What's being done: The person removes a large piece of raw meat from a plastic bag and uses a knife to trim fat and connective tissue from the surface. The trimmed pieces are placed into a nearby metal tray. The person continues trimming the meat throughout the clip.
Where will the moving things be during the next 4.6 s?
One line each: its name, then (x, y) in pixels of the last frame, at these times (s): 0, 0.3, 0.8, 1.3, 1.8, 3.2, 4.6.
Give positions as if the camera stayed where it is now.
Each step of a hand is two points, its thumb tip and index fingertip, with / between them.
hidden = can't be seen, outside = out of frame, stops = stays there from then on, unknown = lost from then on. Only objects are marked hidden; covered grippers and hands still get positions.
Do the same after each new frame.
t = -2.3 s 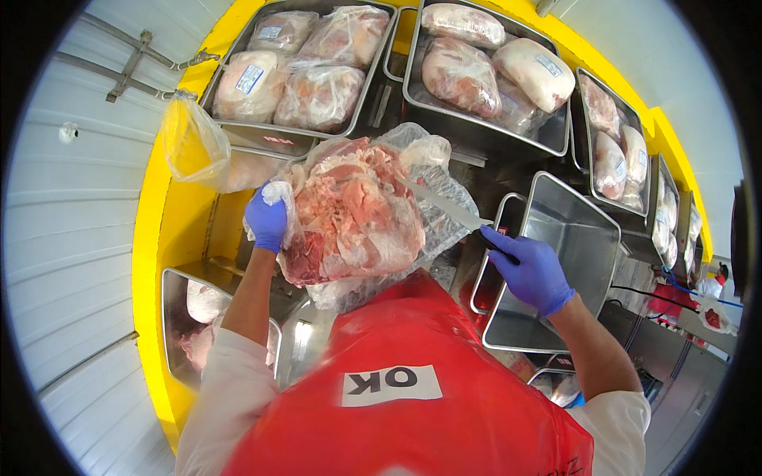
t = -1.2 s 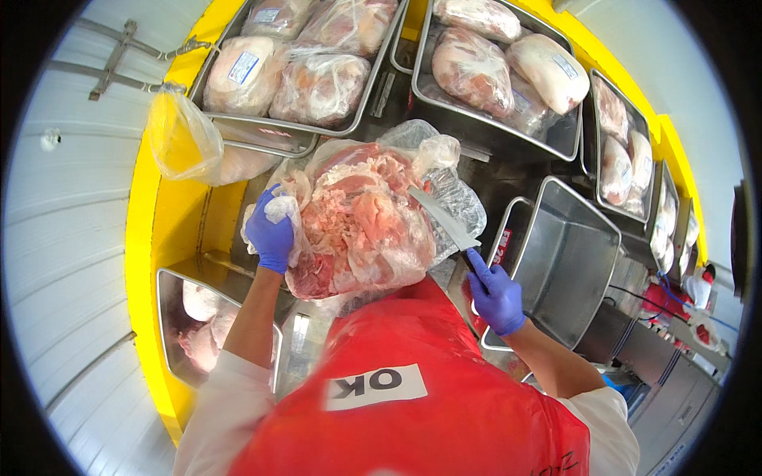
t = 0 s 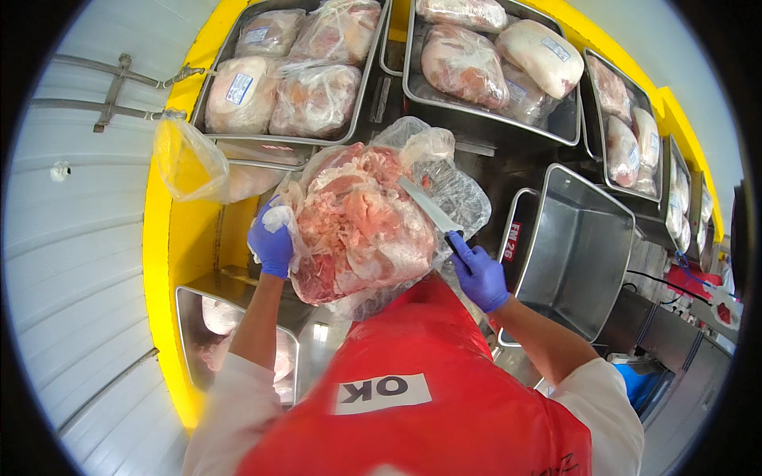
black-handled knife: (438, 217) (430, 200) (479, 228) (482, 183) (447, 225) (429, 222) (500, 202)
large piece of raw meat: (360, 224) (351, 224) (346, 230) (348, 231) (346, 233) (343, 228) (316, 233)
opened clear plastic meat bag: (290, 196) (285, 197) (278, 195) (280, 198) (280, 195) (280, 194) (254, 201)
crumpled white cloth: (277, 219) (266, 218) (253, 222) (255, 228) (254, 227) (254, 227) (228, 230)
left hand: (282, 216)/(278, 201) (272, 215)/(271, 203) (259, 217)/(263, 208) (258, 225)/(261, 214) (261, 220)/(265, 207) (260, 219)/(263, 209) (236, 225)/(238, 224)
right hand: (454, 260)/(451, 234) (442, 245)/(443, 221) (496, 266)/(490, 243) (504, 206)/(489, 197) (453, 270)/(457, 248) (424, 265)/(431, 243) (506, 236)/(495, 222)

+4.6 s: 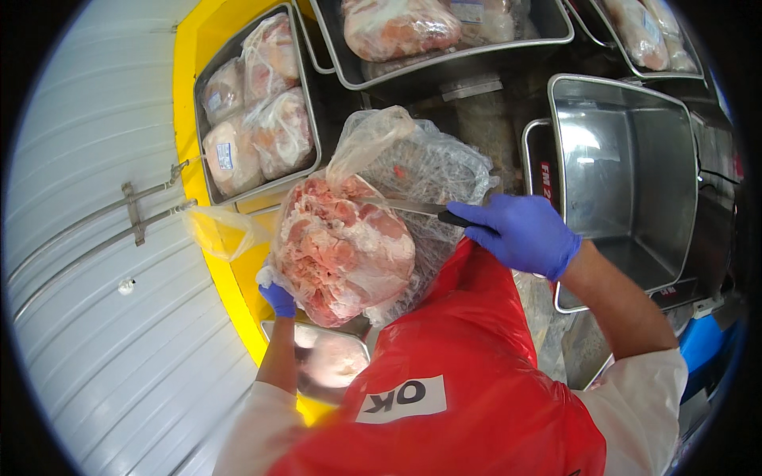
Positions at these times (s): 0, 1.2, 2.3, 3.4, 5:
black-handled knife: (423, 209) (461, 224) (415, 211) (415, 211) (431, 216)
large piece of raw meat: (344, 248) (368, 246) (348, 239) (343, 241) (348, 234)
opened clear plastic meat bag: (277, 244) (296, 244) (289, 198) (287, 196) (282, 250)
crumpled white cloth: (265, 277) (286, 281) (311, 281) (315, 281) (320, 254)
left hand: (270, 271)/(273, 268) (285, 278)/(286, 267) (308, 267)/(295, 246) (313, 266)/(299, 245) (321, 254)/(291, 230)
right hand: (476, 230)/(463, 211) (499, 264)/(496, 234) (301, 144)/(306, 158) (295, 150)/(296, 158) (474, 243)/(480, 216)

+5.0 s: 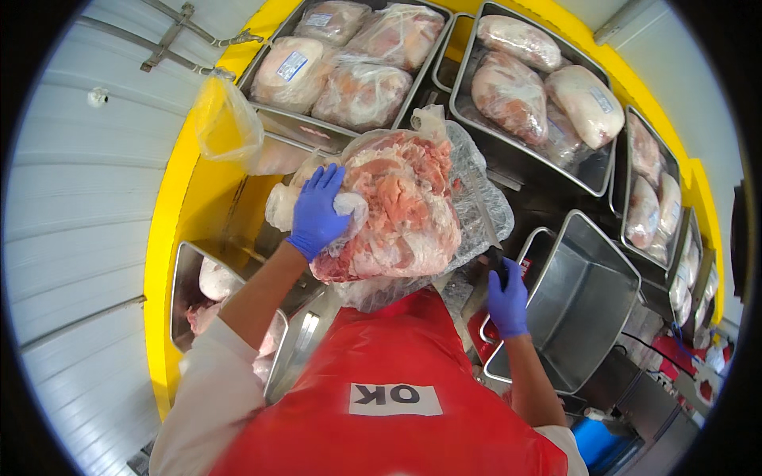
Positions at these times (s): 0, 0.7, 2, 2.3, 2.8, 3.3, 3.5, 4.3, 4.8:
black-handled knife: (489, 236) (440, 189) (438, 209) (441, 213) (447, 221) (450, 234) (459, 221) (450, 209) (448, 218)
opened clear plastic meat bag: (316, 178) (300, 195) (300, 194) (300, 196) (301, 199) (295, 200) stops
crumpled white cloth: (350, 208) (365, 205) (374, 204) (376, 205) (380, 198) (367, 193) (372, 196) (368, 209) (362, 202)
left hand: (349, 209)/(341, 168) (366, 206)/(355, 165) (376, 204)/(357, 166) (375, 206)/(360, 166) (380, 201)/(361, 164) (367, 199)/(352, 163) (372, 200)/(357, 164) (369, 208)/(353, 168) (365, 203)/(350, 166)
right hand: (492, 274)/(503, 258) (477, 207)/(485, 192) (443, 257)/(458, 229) (446, 261)/(457, 231) (441, 271)/(453, 245) (461, 293)/(472, 264) (479, 277)/(485, 248) (452, 258)/(457, 227) (445, 258)/(453, 231)

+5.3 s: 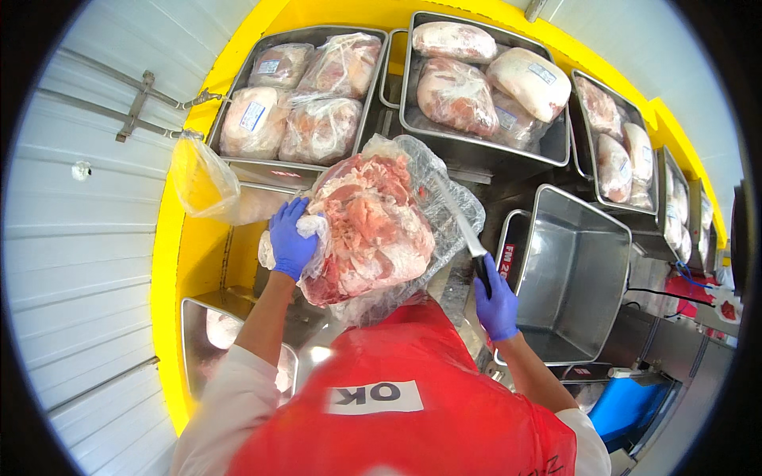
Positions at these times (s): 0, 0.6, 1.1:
black-handled knife: (468, 236) (446, 231) (446, 231)
opened clear plastic meat bag: (298, 208) (313, 190) (314, 187)
crumpled white cloth: (313, 228) (304, 238) (309, 247)
left hand: (315, 230)/(307, 199) (310, 224)/(295, 206) (314, 234)/(299, 214)
right hand: (477, 282)/(490, 254) (407, 161)/(409, 169) (354, 144)/(357, 148)

